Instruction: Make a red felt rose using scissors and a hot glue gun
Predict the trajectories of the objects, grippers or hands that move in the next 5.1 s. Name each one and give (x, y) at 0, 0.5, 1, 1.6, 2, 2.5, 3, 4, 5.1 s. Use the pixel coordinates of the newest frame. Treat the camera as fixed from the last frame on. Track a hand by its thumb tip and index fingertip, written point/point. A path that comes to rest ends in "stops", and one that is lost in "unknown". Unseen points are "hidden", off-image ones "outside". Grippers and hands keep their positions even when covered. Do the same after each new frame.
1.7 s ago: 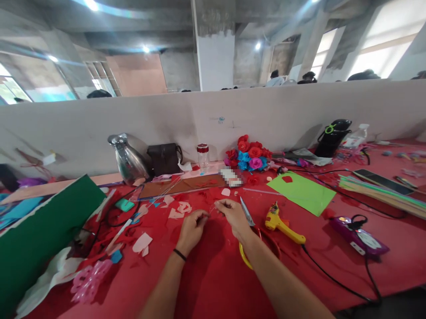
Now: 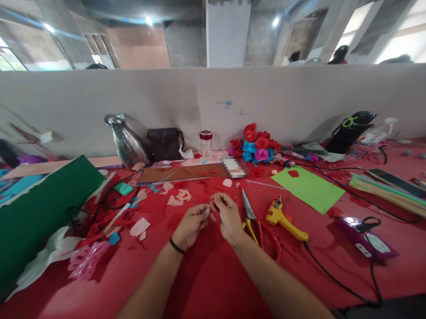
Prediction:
thin wooden stick: (212, 206) (214, 208) (212, 205) (214, 205) (222, 206) (217, 202) (217, 197) (213, 199) (203, 202)
left hand: (214, 210)/(213, 215) (218, 215)/(216, 216) (214, 211)/(211, 214) (216, 211)/(216, 213) (218, 219)/(222, 212) (217, 217)/(216, 220) unknown
right hand: (214, 195)/(214, 202) (216, 195)/(217, 201) (216, 194)/(215, 199) (215, 198)/(218, 200) (222, 194)/(225, 197) (218, 196)/(219, 198) (217, 201)/(217, 196) (214, 202)/(214, 199) (212, 197)/(212, 198)

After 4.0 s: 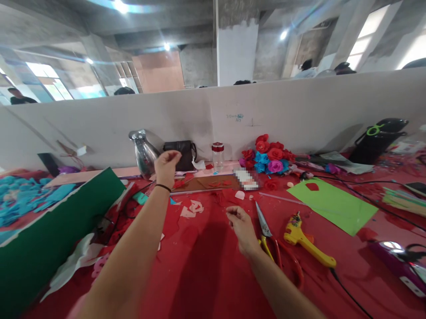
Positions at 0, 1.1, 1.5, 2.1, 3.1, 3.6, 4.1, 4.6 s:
scissors with yellow and red handles: (269, 241) (269, 241) (265, 239) (259, 246) (206, 234) (203, 237) (204, 237) (208, 233)
thin wooden stick: (226, 212) (217, 215) (203, 216) (181, 216) (178, 214) (180, 214) (180, 213) (185, 211)
left hand: (178, 155)/(177, 154) (216, 214)/(210, 214) (210, 211)/(205, 213) (197, 205)/(193, 208) (195, 205)/(193, 208) (193, 204)/(190, 211) (195, 204)/(193, 210) (189, 203)/(186, 210)
right hand: (228, 214)/(227, 211) (226, 209)/(225, 211) (253, 239)/(253, 229) (264, 258)/(261, 236) (206, 228)/(209, 234) (206, 229)/(209, 233) (203, 227)/(210, 235) (205, 224)/(208, 231)

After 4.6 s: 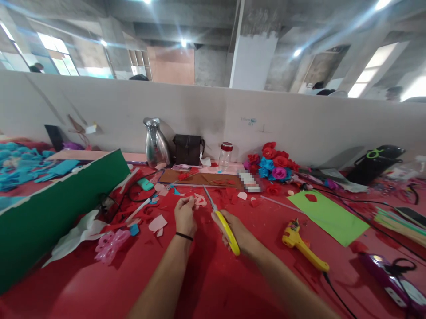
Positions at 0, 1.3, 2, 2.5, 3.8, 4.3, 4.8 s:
scissors with yellow and red handles: (221, 219) (251, 240) stops
yellow hot glue gun: (300, 244) (300, 244) (296, 236) (321, 225) (309, 229) stops
thin wooden stick: (191, 201) (228, 208) (214, 194) (216, 196) (218, 199) (213, 201) (212, 199)
left hand: (196, 194)/(192, 200) (230, 218)/(227, 223) (218, 201)/(218, 202) (221, 202)/(220, 204) (230, 209)/(225, 204) (231, 210)/(226, 211) (228, 213)/(225, 208)
right hand: (211, 214)/(212, 222) (228, 208)/(225, 213) (301, 249)/(302, 238) (321, 230)/(314, 231) (236, 204)/(233, 206) stops

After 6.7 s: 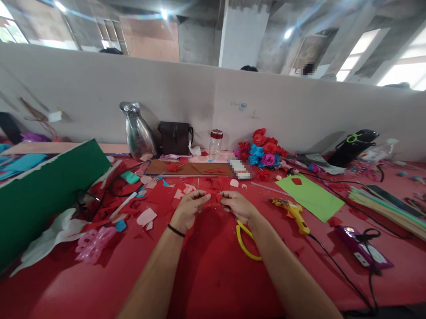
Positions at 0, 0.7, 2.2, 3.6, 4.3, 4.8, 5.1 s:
thin wooden stick: (198, 186) (200, 187) (183, 187) (200, 190) (198, 191) (195, 187) (187, 188)
small red felt petal: (214, 198) (214, 197) (186, 195) (210, 202) (206, 205) (202, 203) (197, 199)
left hand: (214, 196)/(208, 196) (215, 199)/(211, 195) (194, 195)/(193, 196) (212, 199)/(204, 200) (211, 200)/(202, 202) (206, 196)/(200, 197) (202, 193)/(196, 196)
right hand: (217, 199)/(218, 202) (218, 199)/(217, 199) (213, 210)/(210, 208) (216, 198)/(214, 204) (231, 186)/(228, 189) (245, 227)/(242, 213) (250, 235)/(245, 219)

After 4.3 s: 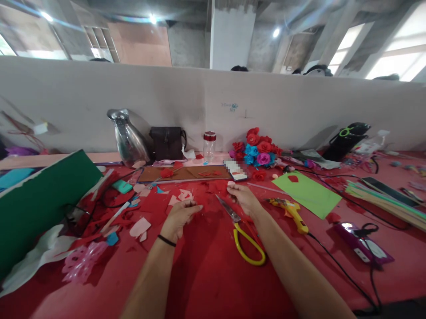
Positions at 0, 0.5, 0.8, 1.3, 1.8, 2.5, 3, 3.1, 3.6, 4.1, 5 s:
scissors with yellow and red handles: (240, 225) (240, 228) (239, 229) (226, 200) (212, 226) (214, 224) (214, 225) (213, 225) (215, 224) (215, 224) (217, 221)
thin wooden stick: (192, 197) (188, 194) (180, 194) hidden hidden hidden hidden hidden hidden hidden (167, 203)
small red felt petal: (200, 211) (197, 209) (191, 206) (187, 199) (176, 197) (178, 196) (177, 196) (178, 196) (177, 195) (180, 196) (187, 198)
left hand: (205, 206)/(197, 208) (200, 202)/(195, 203) (196, 199)/(190, 203) (188, 193)/(180, 200) (175, 192)/(170, 198) (175, 194)/(171, 198) (177, 192)/(169, 200) (176, 191)/(168, 201) (175, 191)/(167, 201) (179, 192)/(171, 200) (187, 196)/(180, 201)
right hand: (227, 188)/(224, 192) (242, 230)/(240, 216) (248, 238)/(243, 222) (226, 202)/(221, 203) (213, 215)/(203, 224) (214, 217)/(204, 224) (213, 216)/(202, 226) (213, 216)/(203, 226) (215, 214)/(204, 225) (214, 215)/(204, 225) (219, 208)/(205, 224)

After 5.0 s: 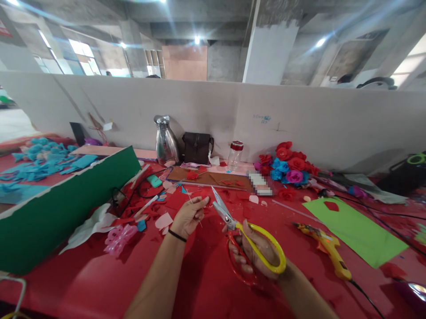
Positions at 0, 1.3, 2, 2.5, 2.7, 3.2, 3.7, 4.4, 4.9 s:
scissors with yellow and red handles: (241, 232) (242, 233) (249, 226) (253, 236) (249, 237) (249, 237) (249, 237) (246, 235) (248, 229)
thin wooden stick: (192, 203) (199, 203) (200, 199) (221, 202) (217, 204) hidden hidden hidden hidden
small red felt petal: (210, 202) (210, 205) (218, 208) (236, 212) (233, 214) (243, 220) (247, 218) (232, 211) (217, 202)
left hand: (211, 200)/(203, 203) (213, 202)/(206, 206) (222, 205)/(210, 208) (241, 208)/(226, 211) (239, 210)/(226, 213) (249, 222)/(242, 221) (250, 225)/(244, 215) (238, 208)/(231, 210) (219, 199)/(213, 201)
right hand: (241, 219)/(224, 232) (247, 216)/(226, 236) (248, 231)/(248, 223) (244, 235)/(250, 234) (252, 216)/(255, 231) (244, 216)/(245, 217) (250, 212)/(252, 212) (245, 244)/(248, 235) (251, 241)/(248, 225)

